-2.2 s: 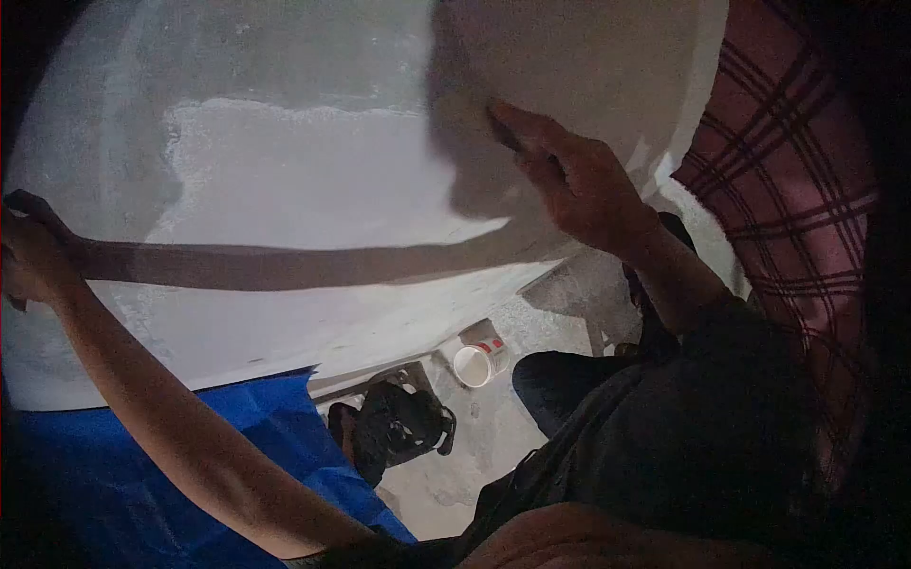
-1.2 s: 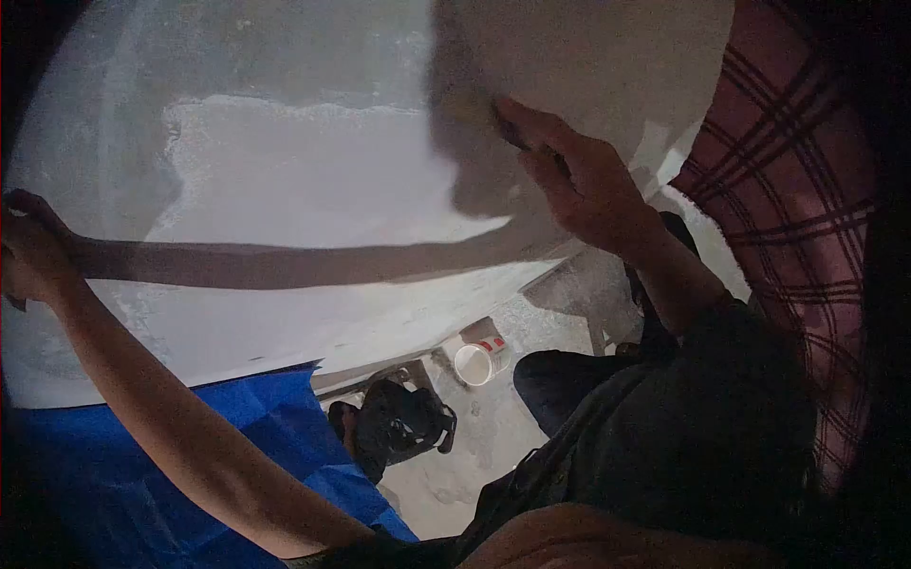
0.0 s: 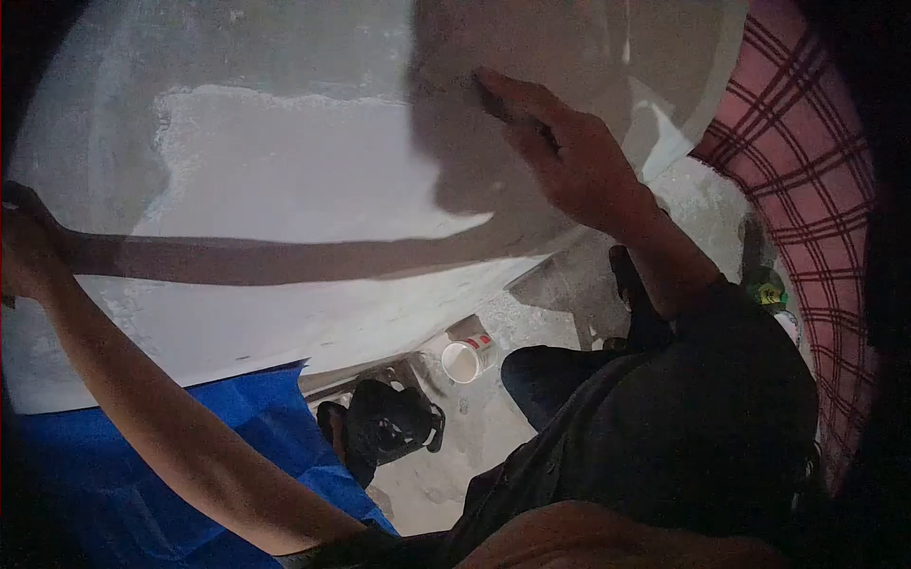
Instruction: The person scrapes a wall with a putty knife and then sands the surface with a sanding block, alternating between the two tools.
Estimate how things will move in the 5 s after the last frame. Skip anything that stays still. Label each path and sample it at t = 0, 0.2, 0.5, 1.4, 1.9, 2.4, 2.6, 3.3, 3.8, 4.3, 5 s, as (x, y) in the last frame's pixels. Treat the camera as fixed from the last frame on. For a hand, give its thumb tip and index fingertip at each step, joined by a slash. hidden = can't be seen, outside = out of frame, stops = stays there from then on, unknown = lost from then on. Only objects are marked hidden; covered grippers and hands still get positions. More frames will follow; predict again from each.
narrow metal putty knife: (490, 95) (481, 80) (475, 72) (489, 53) (497, 53) (493, 50) (489, 42) (492, 47) (504, 55) (506, 45) (491, 22)
right hand: (507, 127)/(489, 71) (499, 117)/(478, 60) (492, 109)/(474, 50) (508, 95)/(493, 38) (519, 86)/(502, 29) (514, 89)/(494, 32) (514, 84)/(491, 28) (519, 84)/(491, 27) (532, 94)/(504, 39) (530, 84)/(507, 26) (527, 64)/(496, 5)

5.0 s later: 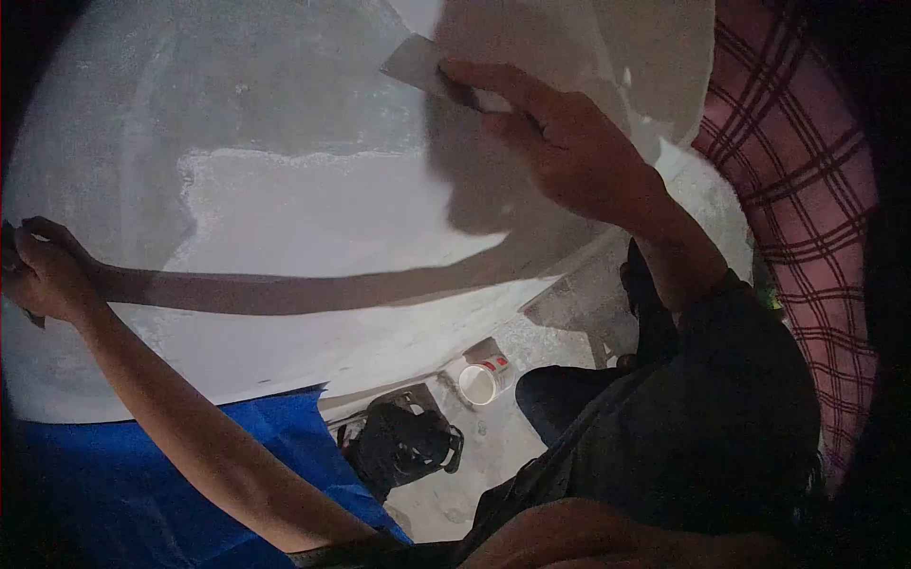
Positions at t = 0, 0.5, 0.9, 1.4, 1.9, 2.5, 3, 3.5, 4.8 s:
narrow metal putty knife: (454, 85) (450, 91) (428, 89) (441, 87) (415, 39) (466, 97) (473, 94) (474, 79) (480, 96)
right hand: (490, 121)/(457, 67) (481, 134)/(451, 83) (453, 129)/(430, 64) (467, 126)/(444, 65) (447, 82)/(415, 20) (489, 136)/(464, 74) (494, 137)/(472, 73) (497, 123)/(474, 57) (500, 130)/(478, 75)

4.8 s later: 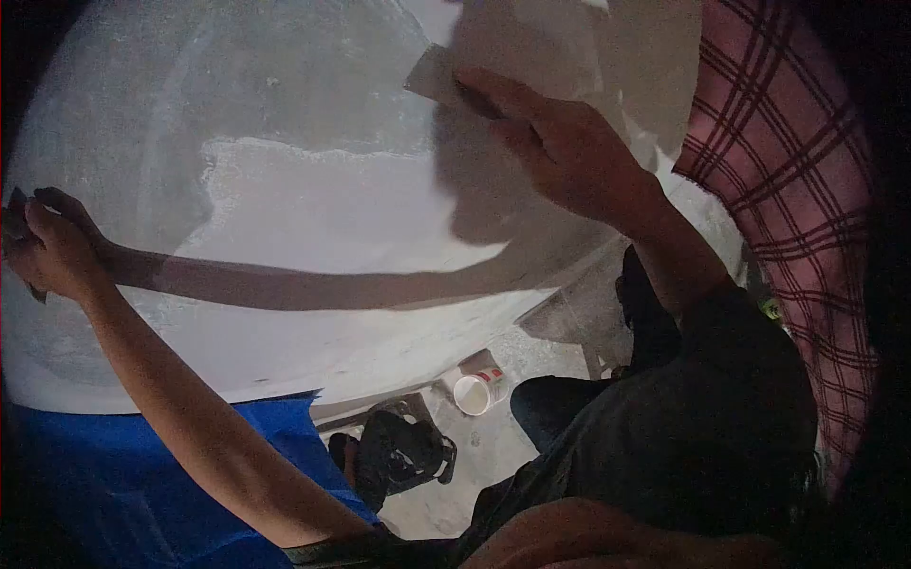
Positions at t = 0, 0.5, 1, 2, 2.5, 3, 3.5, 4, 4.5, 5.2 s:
narrow metal putty knife: (473, 95) (439, 77) (391, 75) (405, 61) (409, 57) (396, 42) (406, 51) (405, 31) (416, 32) outside
wide scraper with dark handle: (21, 243) (22, 249) (26, 257) (24, 257) (35, 253) (40, 238) (40, 230) (39, 222) (40, 230) hidden
left hand: (37, 201)/(39, 208) (34, 209)/(30, 217) (42, 221)/(38, 233) (30, 214)/(16, 220) unknown
right hand: (493, 129)/(471, 74) (466, 111)/(441, 59) (416, 109)/(387, 52) (435, 93)/(408, 40) (444, 94)/(412, 46) (433, 81)/(393, 32) (443, 87)/(404, 34) (436, 65)/(413, 14) (451, 67)/(424, 13) outside

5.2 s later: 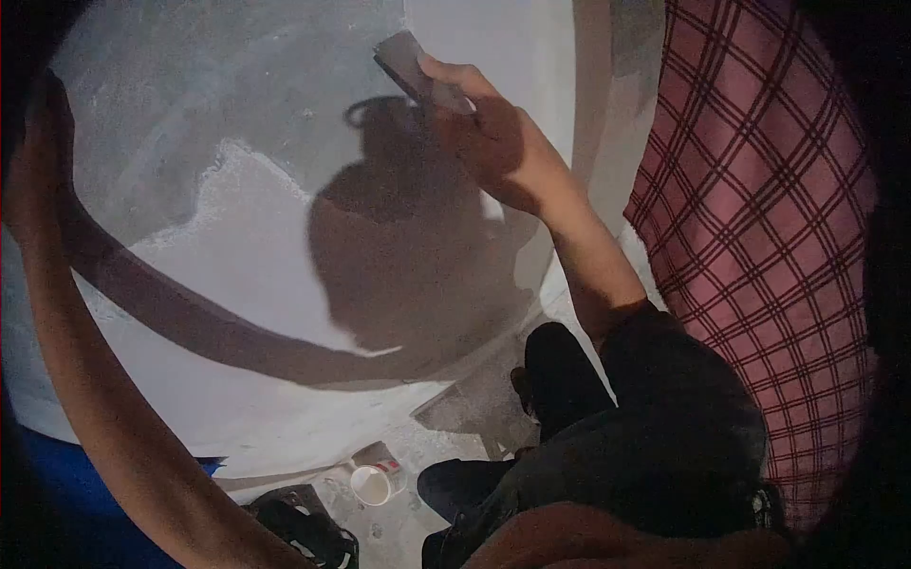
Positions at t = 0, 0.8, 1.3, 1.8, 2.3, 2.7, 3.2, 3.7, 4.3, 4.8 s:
narrow metal putty knife: (430, 85) (478, 126) (487, 90) (479, 100) (465, 69) (460, 72) (463, 52) (459, 48) (443, 24) (444, 50)
right hand: (442, 114)/(427, 64) (496, 164)/(484, 112) (504, 122)/(487, 83) (499, 127)/(481, 84) (487, 101)/(471, 54) (482, 105)/(469, 53) (481, 82)/(464, 36) (481, 84)/(465, 48) (473, 73)/(452, 22) (463, 80)/(447, 41)

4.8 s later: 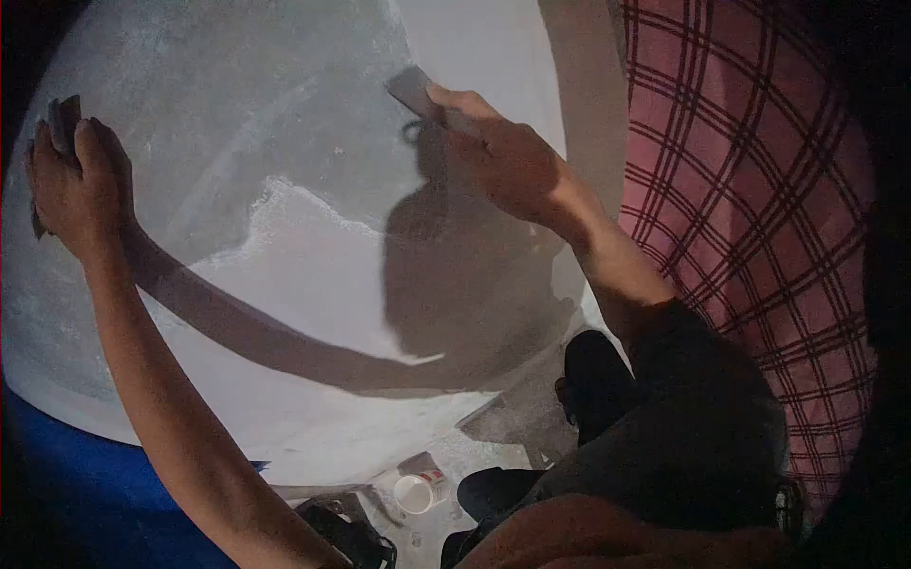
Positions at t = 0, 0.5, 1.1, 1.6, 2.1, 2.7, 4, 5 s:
narrow metal putty knife: (434, 107) (434, 105) (427, 102) (421, 101) (417, 93) (419, 90) hidden (398, 72)
left hand: (81, 121)/(47, 118) (81, 122)/(54, 111) (80, 122)/(50, 117) (88, 129)/(53, 142) (93, 132)/(67, 141) (87, 128)/(55, 148) (90, 116)/(54, 105) (95, 123)/(57, 124)
right hand: (455, 136)/(438, 96) (457, 139)/(438, 105) (446, 132)/(423, 94) (440, 134)/(422, 95) (432, 124)/(420, 88) (430, 124)/(419, 81) (434, 105)/(425, 66) (413, 100)/(406, 60)

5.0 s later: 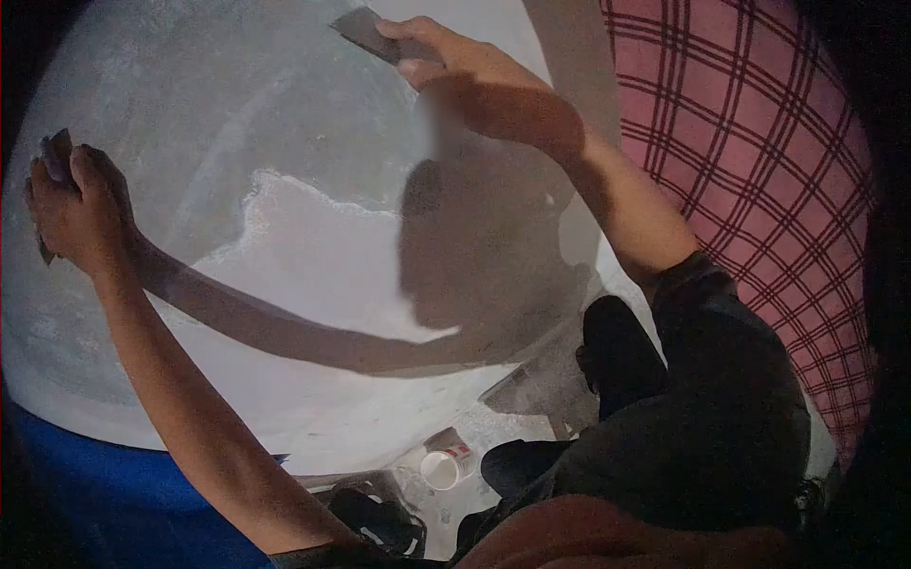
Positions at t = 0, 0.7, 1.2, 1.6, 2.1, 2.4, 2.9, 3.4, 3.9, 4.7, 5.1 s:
narrow metal putty knife: (384, 44) (379, 52) (382, 41) (384, 20) (398, 8) (399, 10) (381, 9) (375, 9) (367, 13) outside hidden
wide scraper with dark handle: (51, 191) (56, 206) (48, 194) (38, 192) (29, 178) (25, 182) (35, 193) stops
right hand: (403, 69)/(392, 32) (400, 67)/(391, 31) (407, 64)/(390, 28) (404, 47)/(395, 13) (421, 29)/outside (431, 32)/(412, 4) (418, 32)/(401, 6) (411, 37)/(395, 9) (407, 49)/(388, 16) outside (414, 48)/(385, 16)

